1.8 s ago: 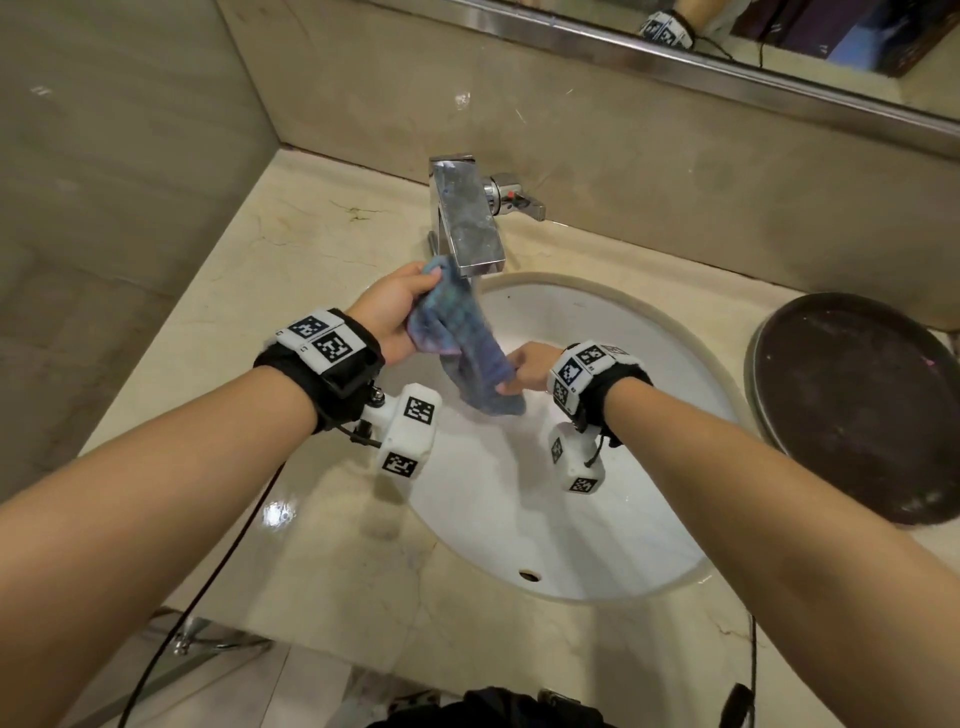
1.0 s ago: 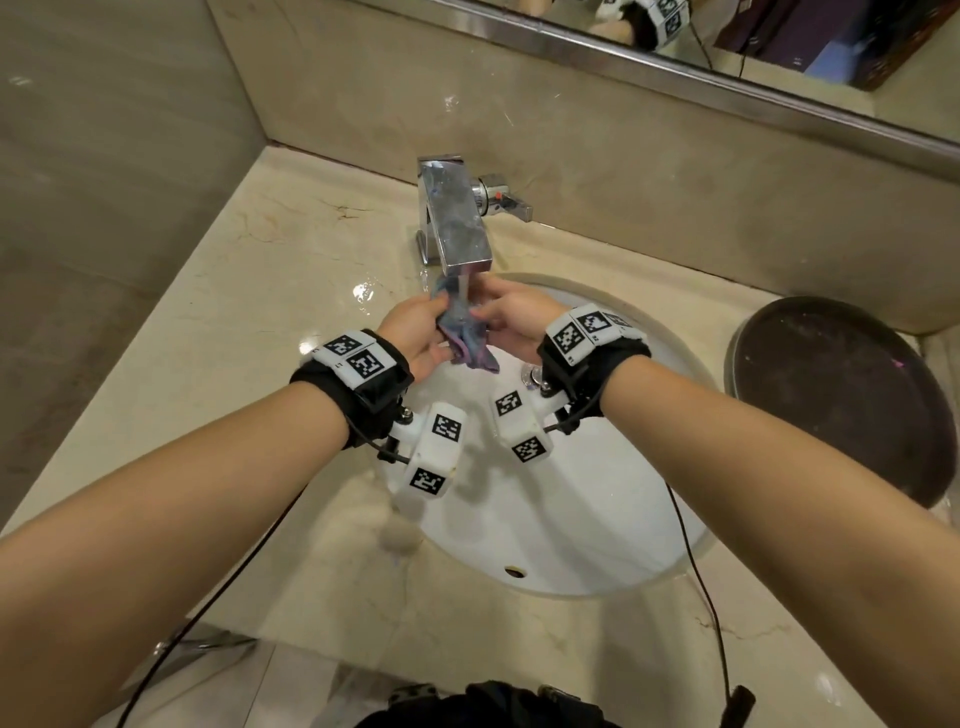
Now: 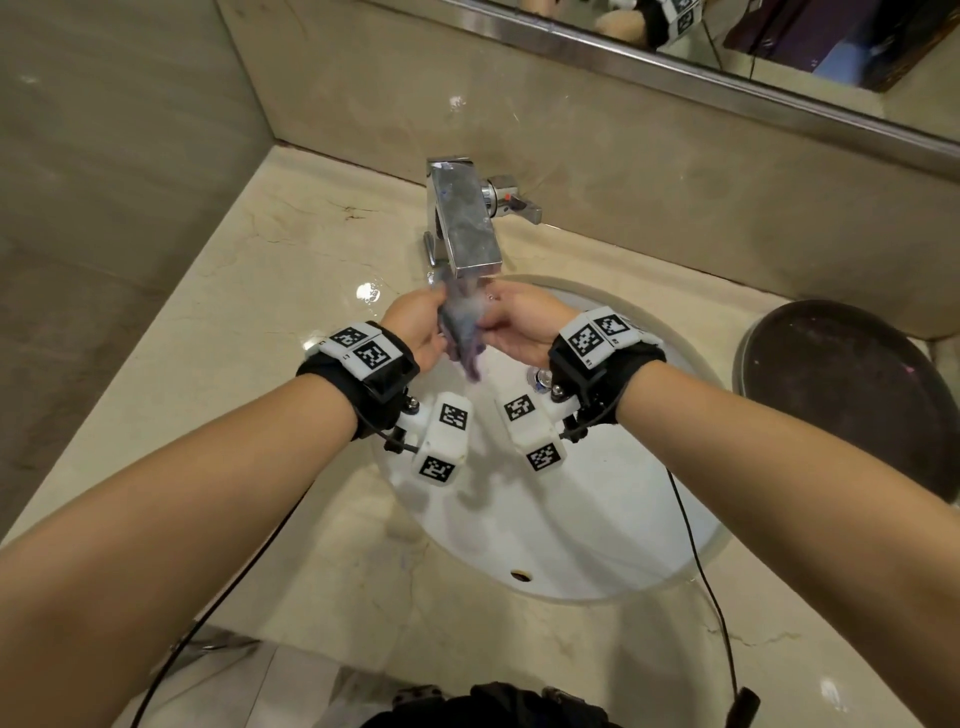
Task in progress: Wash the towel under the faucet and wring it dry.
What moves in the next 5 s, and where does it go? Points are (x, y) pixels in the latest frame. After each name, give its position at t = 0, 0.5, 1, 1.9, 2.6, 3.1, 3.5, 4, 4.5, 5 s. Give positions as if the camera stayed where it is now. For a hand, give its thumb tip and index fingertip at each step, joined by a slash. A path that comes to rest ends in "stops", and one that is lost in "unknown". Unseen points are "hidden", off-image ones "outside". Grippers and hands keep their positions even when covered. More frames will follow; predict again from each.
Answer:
blue and purple towel: (462, 324) (455, 323) (478, 333) (467, 327) (455, 321) (465, 325) (462, 331) (468, 335) (482, 323) (476, 331)
left hand: (448, 285)/(472, 287) (440, 286)/(462, 288) (427, 276)/(440, 283) (399, 257)/(437, 268) (441, 285)/(472, 287) (454, 282)/(479, 288) (454, 288)/(477, 292) (449, 298)/(466, 301) (489, 338)/(479, 299) (472, 302)/(476, 298)
right hand: (480, 321)/(449, 303) (477, 326)/(449, 300) (547, 324)/(521, 316) (518, 338)/(526, 339) (464, 312)/(442, 290) (472, 312)/(447, 293) (457, 314)/(448, 305) (477, 322)/(481, 310) (483, 280)/(466, 292) (511, 286)/(495, 307)

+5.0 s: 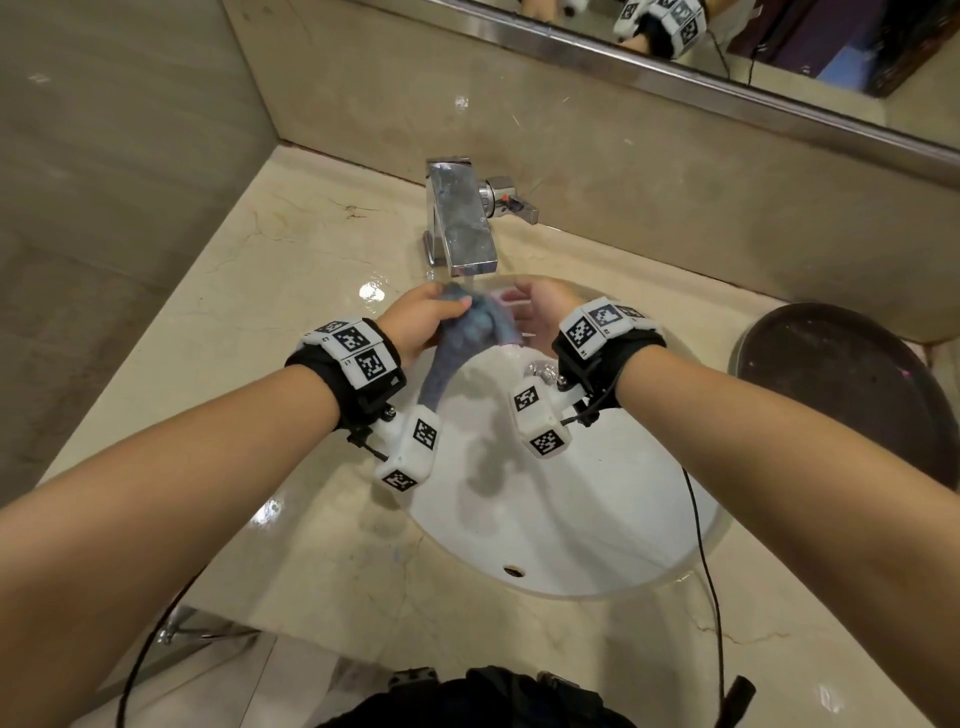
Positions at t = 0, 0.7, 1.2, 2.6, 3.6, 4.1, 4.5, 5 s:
blue and purple towel: (473, 329) (476, 337) (466, 334) (471, 326) (488, 313) (480, 312) (463, 322) (476, 328)
left hand: (469, 300)/(472, 296) (445, 312)/(448, 307) (488, 324)/(461, 290) (455, 307)/(464, 316) (473, 321)/(483, 310) (472, 314)/(479, 307) (447, 313)/(467, 293) (436, 318)/(461, 293)
right hand: (508, 285)/(491, 305) (492, 307)/(494, 309) (489, 307)/(472, 291) (473, 315)/(470, 302) (502, 311)/(498, 292) (486, 312)/(494, 299) (466, 318)/(480, 306) (485, 286)/(493, 294)

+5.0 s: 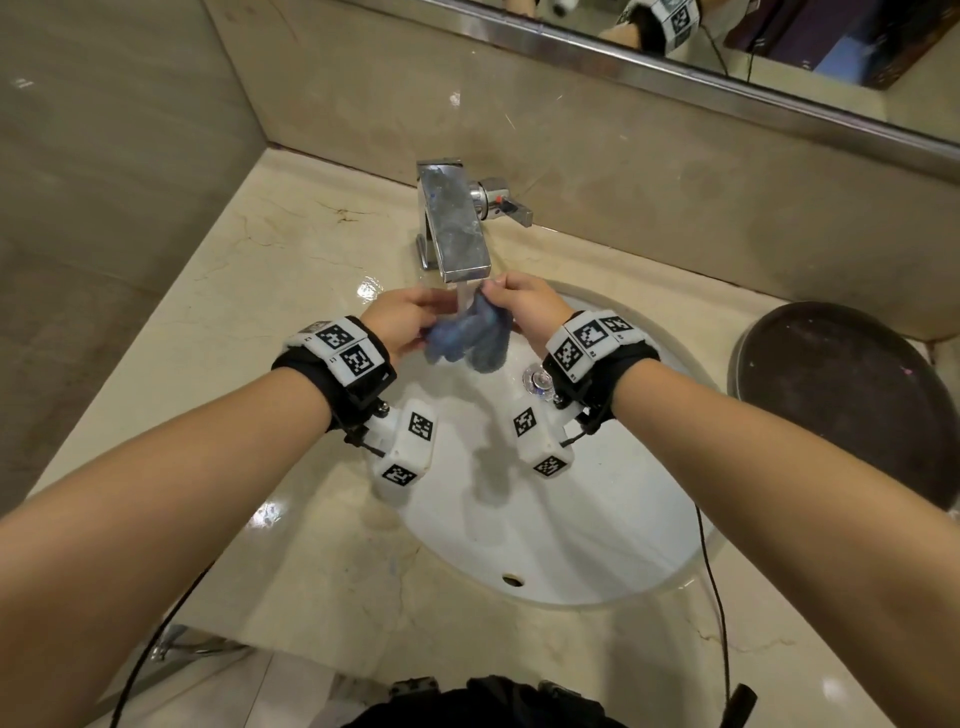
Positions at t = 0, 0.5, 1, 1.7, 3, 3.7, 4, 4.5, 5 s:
blue and purple towel: (471, 333) (483, 338) (487, 323) (466, 322) (439, 333) (436, 345) (450, 328) (465, 339) (453, 330)
left hand: (430, 324)/(455, 298) (456, 330)/(445, 324) (443, 331)/(442, 323) (441, 294)/(443, 298) (423, 276)/(435, 279) (404, 278)/(402, 287) (405, 279)/(422, 297) (455, 295)/(481, 305) (459, 283)/(476, 294)
right hand: (479, 290)/(487, 299) (480, 311)/(491, 307) (520, 287)/(544, 295) (523, 329)/(522, 316) (470, 302)/(463, 301) (463, 299)/(475, 308) (458, 295)/(459, 305) (471, 308)/(452, 319) (459, 293)/(438, 315)

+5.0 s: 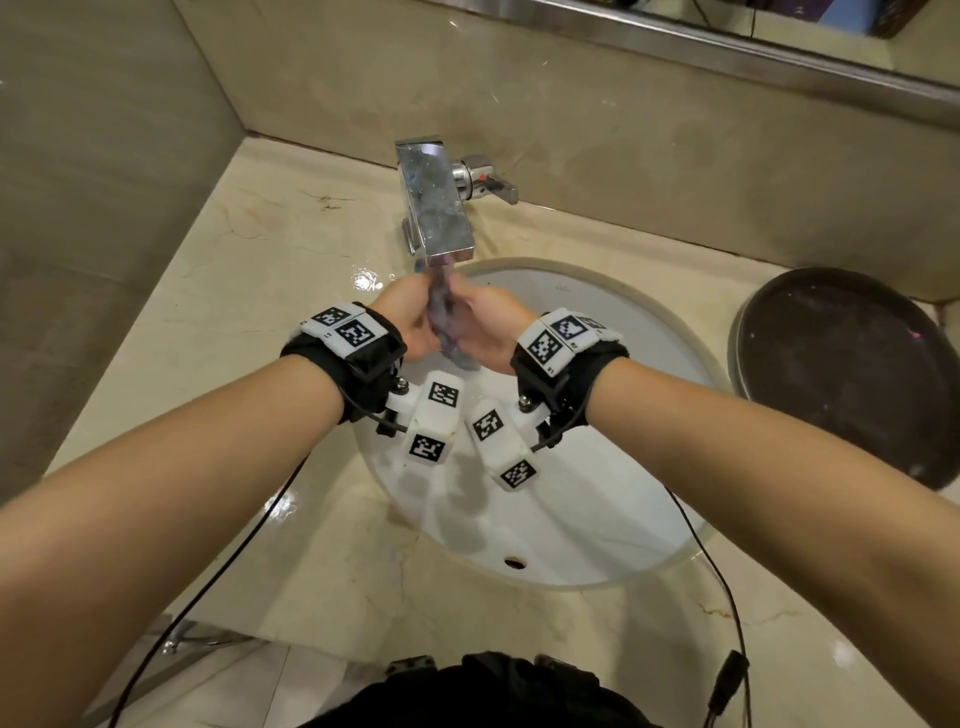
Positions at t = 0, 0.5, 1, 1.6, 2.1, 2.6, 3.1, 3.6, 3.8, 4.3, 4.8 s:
blue and purple towel: (442, 315) (445, 315) (459, 310) (449, 318) (432, 310) (430, 305) (446, 293) (461, 319) (456, 317) (464, 306) (526, 316)
left hand: (447, 267)/(464, 277) (439, 270)/(468, 281) (455, 281)/(482, 281) (439, 269)/(471, 274) (424, 296)/(436, 298) (404, 321)/(426, 292) (477, 336)/(458, 286) (473, 338)/(475, 322) (468, 319)/(473, 310) (483, 326)/(486, 316) (528, 362)/(522, 352)
right hand: (447, 278)/(428, 301) (456, 272)/(431, 292) (468, 269)/(445, 289) (453, 262)/(423, 278) (482, 279)/(461, 297) (451, 324)/(445, 309) (459, 298)/(444, 270) (470, 286)/(464, 253) (522, 221)/(516, 197) (514, 301)/(495, 243) (531, 324)/(520, 292)

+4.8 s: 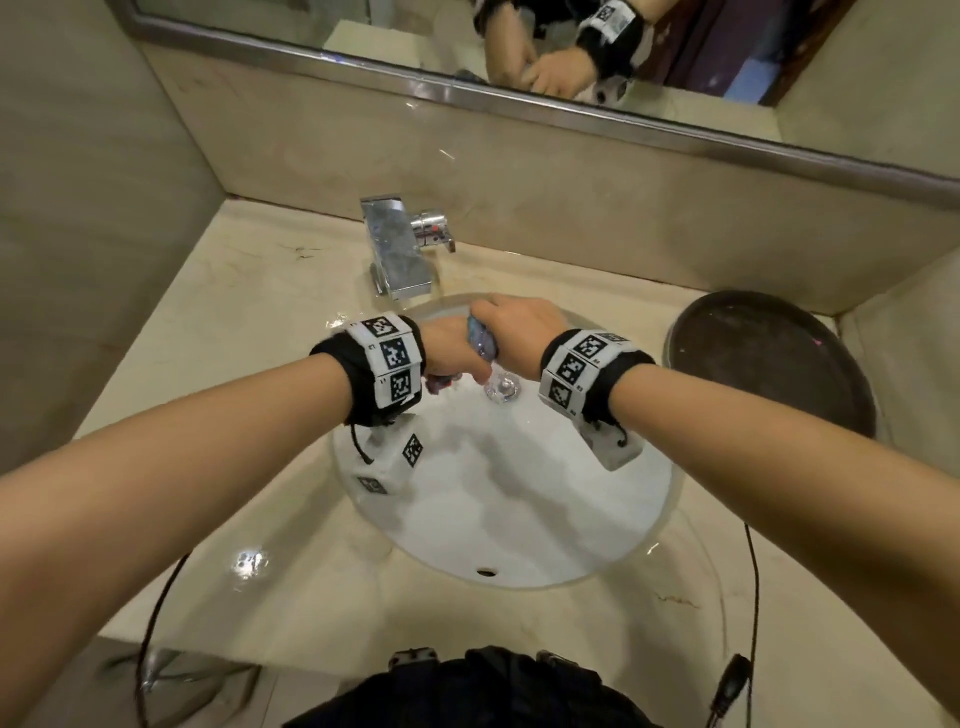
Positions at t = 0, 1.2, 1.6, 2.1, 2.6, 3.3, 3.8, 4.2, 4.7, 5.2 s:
blue and purple towel: (480, 339) (527, 312) (527, 309) (545, 283) (541, 286) (528, 302) (535, 307) (540, 313) (534, 324) (540, 288)
left hand: (484, 379)/(477, 370) (528, 343)/(525, 341) (507, 305)/(499, 302) (542, 299)/(542, 264) (555, 323)/(550, 309) (519, 299)/(519, 271) (568, 319)/(552, 324) (527, 326)/(515, 327) (517, 307)/(504, 302) (526, 311)/(520, 297)
right hand: (485, 346)/(475, 320) (534, 313)/(529, 287) (523, 326)/(554, 335) (535, 313)/(551, 274) (561, 287)/(561, 271) (523, 334)/(538, 336) (558, 316)/(550, 287) (552, 314)/(557, 312) (525, 377)/(537, 369) (543, 308)/(558, 271)

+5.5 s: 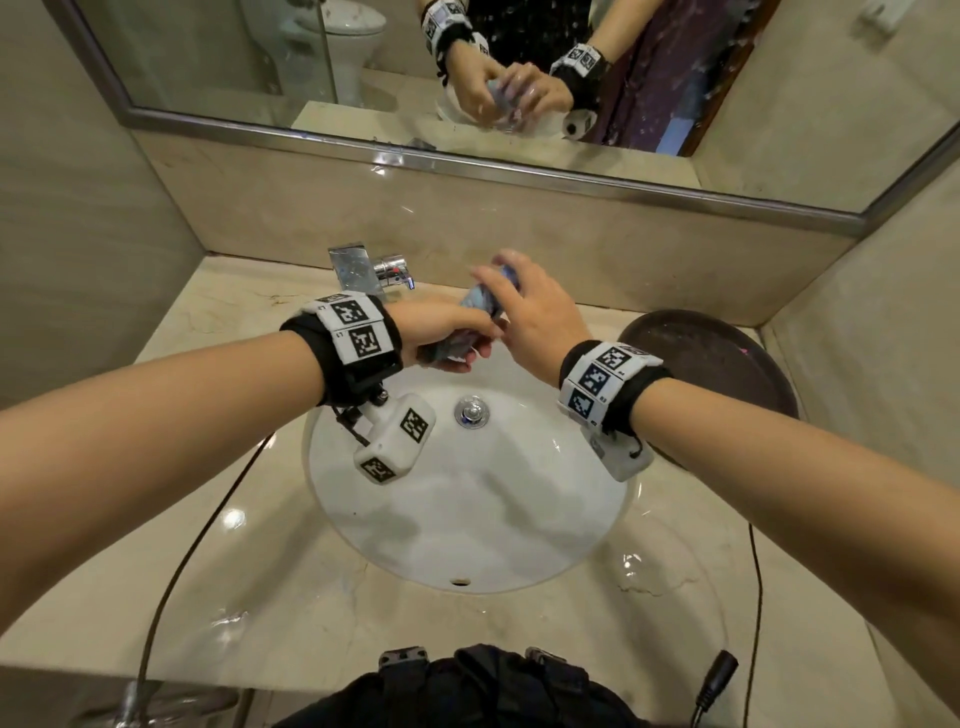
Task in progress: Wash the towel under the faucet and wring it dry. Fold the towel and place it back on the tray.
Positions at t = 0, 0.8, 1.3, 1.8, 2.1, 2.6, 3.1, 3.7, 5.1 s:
blue and purple towel: (477, 306) (482, 335) (478, 344) (486, 319) (514, 309) (654, 346) (806, 454) (867, 576) (806, 564)
left hand: (502, 331)/(499, 331) (464, 316)/(455, 312) (466, 338)/(454, 322) (483, 320)/(487, 292) (511, 292)/(511, 268) (549, 332)/(579, 320) (807, 404)/(815, 399) (805, 500)/(854, 509) (701, 545)/(698, 533)
right hand: (503, 335)/(484, 284) (469, 351)/(495, 368) (467, 361)/(484, 366) (481, 312)/(485, 298) (529, 301)/(528, 305) (716, 325)/(710, 335) (863, 421)/(875, 436) outside outside/(928, 570)

